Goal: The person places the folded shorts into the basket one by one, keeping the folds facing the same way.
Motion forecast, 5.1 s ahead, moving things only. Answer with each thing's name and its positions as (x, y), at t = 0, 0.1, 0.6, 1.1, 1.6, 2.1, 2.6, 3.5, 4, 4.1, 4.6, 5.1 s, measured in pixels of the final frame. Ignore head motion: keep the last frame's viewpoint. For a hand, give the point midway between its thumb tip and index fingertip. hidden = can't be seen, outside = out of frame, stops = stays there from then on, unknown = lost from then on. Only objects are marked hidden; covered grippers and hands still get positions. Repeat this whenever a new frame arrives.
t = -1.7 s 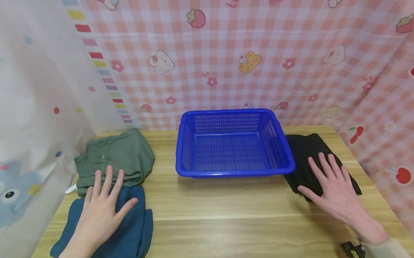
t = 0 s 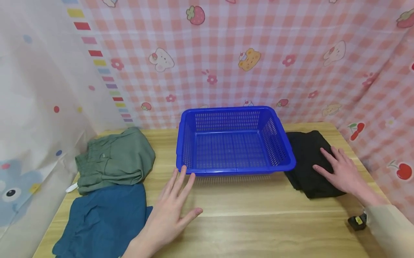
folded black shorts: (314, 163) (314, 163) (314, 165) (314, 168) (315, 171) (317, 179) (318, 191) (316, 199) (312, 206) (312, 206) (302, 211) (279, 215)
left hand: (197, 188) (200, 189) (215, 195) (233, 198) (250, 191) (260, 187) (268, 185) (278, 184) (278, 186) (279, 187) (271, 190) (250, 195)
right hand: (311, 155) (311, 155) (307, 161) (309, 165) (313, 159) (314, 169) (316, 178) (325, 180) (320, 186) (320, 185) (311, 189) (290, 194)

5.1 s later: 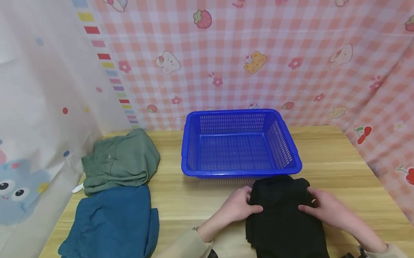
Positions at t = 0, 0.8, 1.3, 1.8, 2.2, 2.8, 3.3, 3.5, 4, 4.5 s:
folded black shorts: (285, 219) (241, 219) (232, 219) (233, 218) (235, 208) (239, 191) (236, 189) (241, 186) (241, 181) (243, 179)
left hand: (255, 198) (220, 198) (215, 199) (211, 201) (207, 193) (210, 173) (205, 165) (209, 165) (209, 162) (210, 160)
right hand: (295, 197) (254, 200) (248, 202) (251, 200) (257, 192) (263, 170) (259, 170) (265, 166) (270, 165) (273, 161)

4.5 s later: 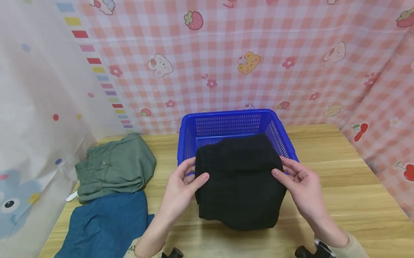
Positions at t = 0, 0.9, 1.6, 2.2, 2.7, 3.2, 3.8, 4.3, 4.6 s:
folded black shorts: (239, 181) (230, 153) (228, 135) (226, 141) (224, 146) (224, 149) (225, 152) stops
left hand: (205, 163) (194, 138) (194, 123) (198, 126) (199, 129) (199, 135) (201, 143) (203, 154) (204, 154)
right hand: (270, 162) (257, 131) (249, 117) (245, 122) (239, 129) (240, 137) (239, 141) (240, 144) (239, 146)

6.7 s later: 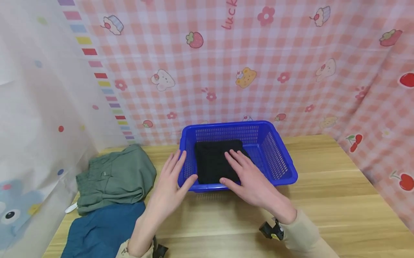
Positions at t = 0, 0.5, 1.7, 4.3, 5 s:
folded teal shorts: (107, 239) (107, 239) (107, 239) (132, 236) (159, 233)
right hand: (220, 164) (208, 173) (169, 218) (156, 224) (183, 219)

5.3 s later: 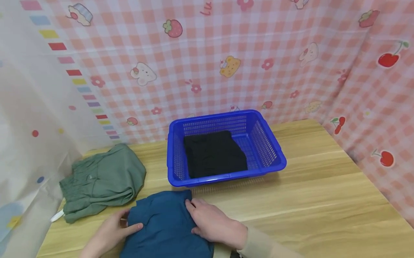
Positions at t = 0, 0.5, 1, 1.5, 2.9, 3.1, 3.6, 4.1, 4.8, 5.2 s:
folded teal shorts: (166, 228) (191, 225) (207, 223) (208, 223) (205, 223) (203, 223) (200, 218) (201, 204) (203, 191) (203, 189)
left hand: (141, 212) (166, 206) (180, 202) (183, 201) (185, 194) (184, 195) (175, 192) (170, 185) (168, 178) (167, 177)
right hand: (189, 212) (211, 205) (228, 203) (227, 204) (221, 207) (222, 209) (223, 204) (225, 188) (230, 173) (231, 172)

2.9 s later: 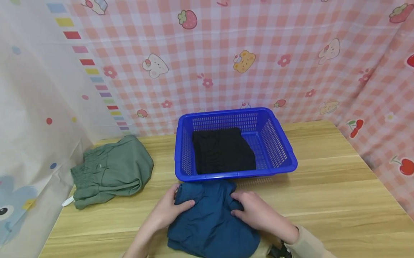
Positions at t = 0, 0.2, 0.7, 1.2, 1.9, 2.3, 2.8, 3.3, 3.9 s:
folded teal shorts: (211, 220) (209, 220) (207, 216) (208, 202) (212, 189) (212, 187) (215, 184) (219, 169) (222, 150)
left hand: (191, 189) (190, 191) (182, 187) (177, 180) (176, 173) (175, 172) (177, 168) (181, 153) (182, 134)
right hand: (228, 205) (229, 207) (230, 203) (233, 187) (238, 172) (240, 171) (243, 167) (246, 150) (246, 130)

